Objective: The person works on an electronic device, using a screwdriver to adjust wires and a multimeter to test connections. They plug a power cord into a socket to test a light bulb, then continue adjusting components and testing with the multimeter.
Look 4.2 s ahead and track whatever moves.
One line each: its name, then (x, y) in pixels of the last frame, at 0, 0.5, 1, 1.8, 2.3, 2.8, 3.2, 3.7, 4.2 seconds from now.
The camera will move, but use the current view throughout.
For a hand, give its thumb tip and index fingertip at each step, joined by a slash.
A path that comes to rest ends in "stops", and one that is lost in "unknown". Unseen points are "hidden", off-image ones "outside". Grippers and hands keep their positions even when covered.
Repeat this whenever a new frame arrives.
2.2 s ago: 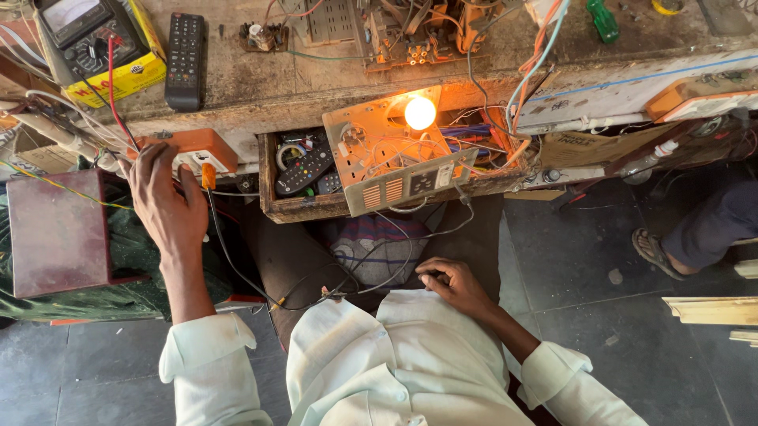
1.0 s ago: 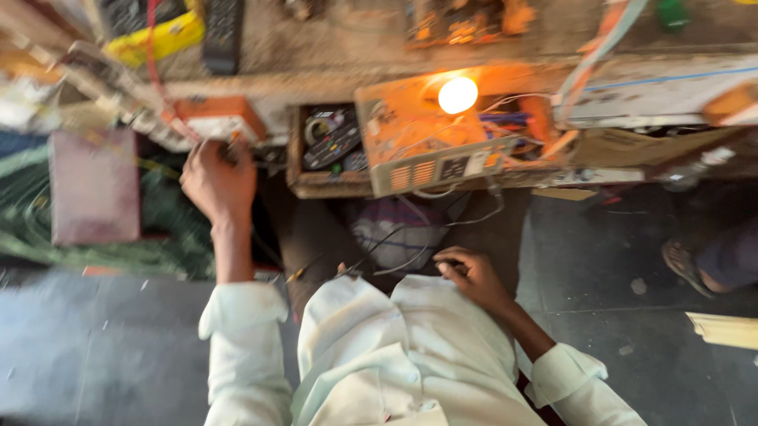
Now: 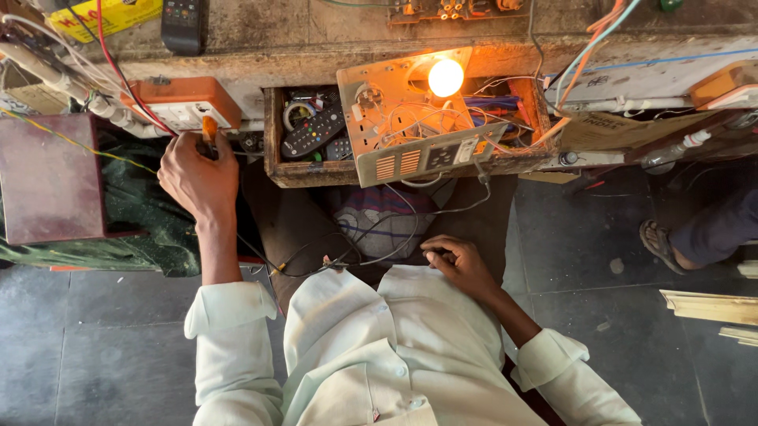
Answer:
orange plug with black lead: (208, 129) (214, 127) (253, 122) (290, 174) (302, 207) (159, 201) (159, 201) hidden hidden
left hand: (219, 132)/(206, 145) (217, 138)/(206, 144) (227, 140)/(219, 146) (251, 196)/(237, 207) (285, 238)/(269, 239) (316, 240)/(295, 218) stops
right hand: (429, 256)/(422, 249) (428, 255)/(422, 248) (435, 253)/(428, 246) (441, 255)/(434, 247) (646, 129)/(681, 107) (582, 2)/outside outside outside outside

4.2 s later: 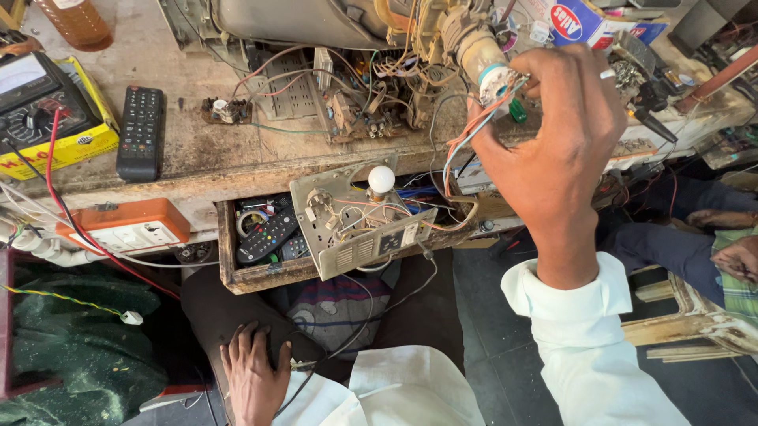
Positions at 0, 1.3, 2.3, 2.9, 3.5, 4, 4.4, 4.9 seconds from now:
round white tube socket with wires: (499, 86) (498, 91) (544, 150) (376, 214) (370, 212) stops
small CRT neck circuit board: (226, 111) (226, 111) (226, 111) (226, 111) (233, 103) (247, 150) (483, 212) (547, 146)
left hand: (287, 345)/(264, 329) (285, 343)/(263, 328) (290, 349)/(266, 334) (256, 291)/(250, 284) (244, 107)/(238, 93) (292, 133)/(298, 124) (492, 184)/(493, 176) (491, 135)/(504, 132)
right hand: (483, 110)/(516, 81) (480, 115)/(513, 82) (526, 185)/(564, 150) (369, 208)/(363, 169) (471, 197)/(472, 179) (494, 228)/(500, 213) (478, 228)/(549, 179) (532, 156)/(601, 112)

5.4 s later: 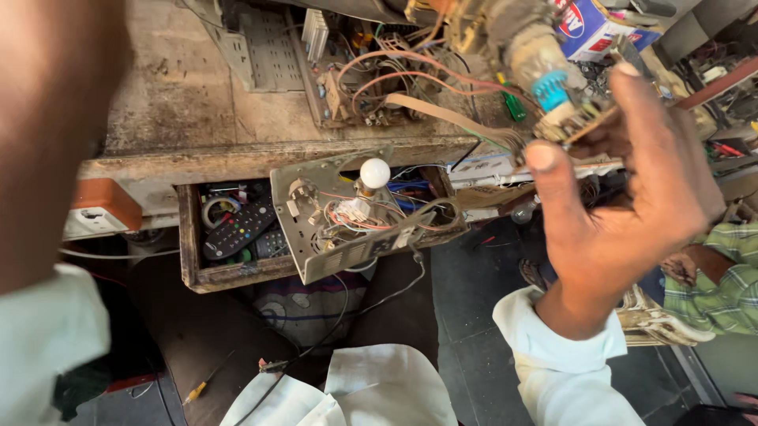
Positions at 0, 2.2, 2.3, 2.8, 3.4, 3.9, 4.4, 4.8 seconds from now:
small CRT neck circuit board: (580, 123) (563, 139) hidden hidden hidden hidden hidden hidden
right hand: (541, 153)/(626, 91) (591, 179)/(592, 166) (573, 180)/(569, 168) (430, 234)/(427, 220) (401, 217)/(382, 211) (393, 235)/(379, 231) (441, 245)/(434, 239) (459, 257)/(462, 261)

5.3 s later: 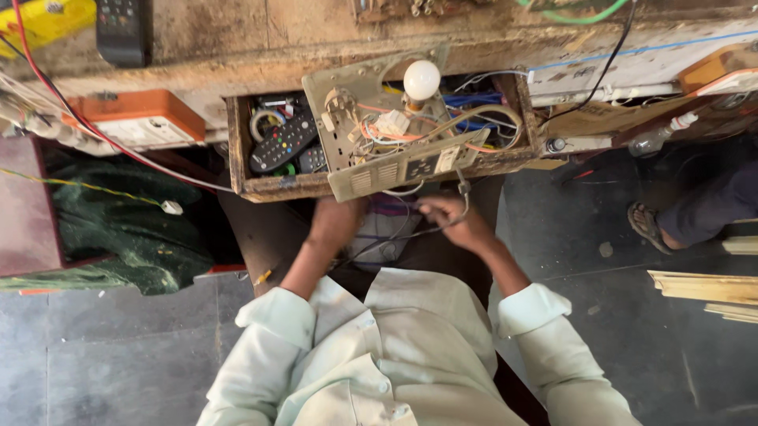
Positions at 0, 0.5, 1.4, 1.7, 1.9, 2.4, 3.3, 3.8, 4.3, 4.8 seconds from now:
dark grey power plug with cord: hidden hidden hidden hidden hidden (310, 202) (161, 169) (126, 149) stops
left hand: (359, 203)/(359, 192) (331, 183)/(326, 180) (296, 170)/(293, 161) (326, 196)/(316, 189) (365, 210)/(357, 202) (293, 181)/(302, 180) (142, 170)/(167, 157) (125, 156)/(67, 142) (119, 158)/(66, 140) (119, 151)/(71, 136)
right hand: (426, 211)/(421, 203) (489, 194)/(480, 194) (623, 152)/(614, 154) (523, 178)/(526, 168) (440, 206)/(432, 188) (405, 239)/(396, 233) (434, 208)/(431, 186) (459, 194)/(458, 181) (462, 197)/(461, 184) (463, 196)/(462, 186)

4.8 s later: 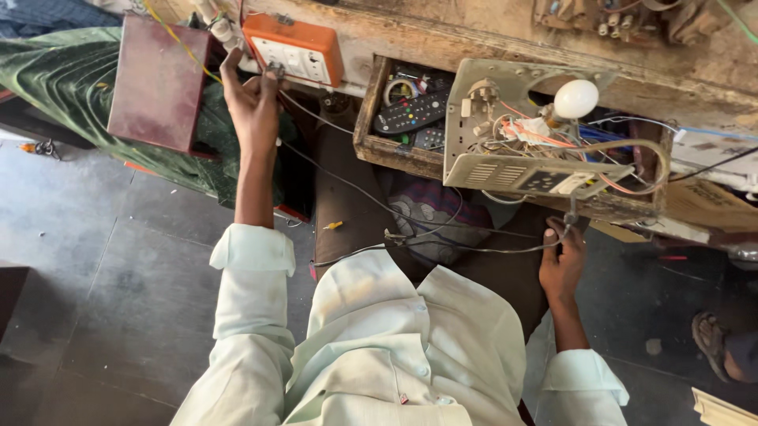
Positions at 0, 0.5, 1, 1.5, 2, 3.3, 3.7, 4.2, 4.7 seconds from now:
dark grey power plug with cord: (275, 72) (273, 71) (272, 71) (269, 74) (265, 76) (250, 65) (255, 63) (259, 66) (260, 77)
left hand: (270, 72)/(240, 46) (270, 65)/(243, 42) (269, 62)/(241, 39) (257, 79)/(243, 64) (267, 99)/(247, 85) (247, 83)/(247, 83) (253, 90)/(249, 88) (260, 95)/(255, 93) (240, 98)/(220, 89)
right hand: (547, 229)/(548, 219) (546, 228)/(546, 221) (546, 229)/(545, 221) (546, 230)/(546, 223) (544, 231)/(545, 223) (520, 217)/(521, 210) (522, 216)/(524, 210) (527, 219)/(528, 213) (529, 223)/(530, 217)

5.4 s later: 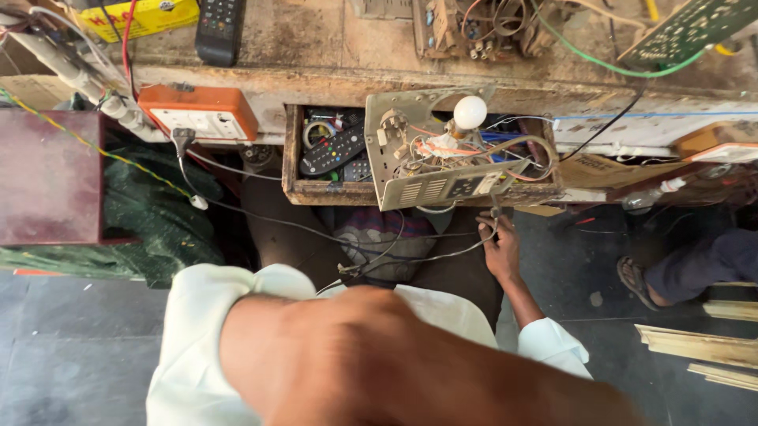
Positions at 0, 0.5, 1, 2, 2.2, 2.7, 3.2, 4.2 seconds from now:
left hand: outside/(676, 417) (603, 353)/(612, 317) (675, 383)/(664, 355) (346, 196)/(345, 179) (337, 202)/(334, 185) (343, 202)/(340, 186) (354, 150)/(350, 133) (348, 156)/(341, 141)

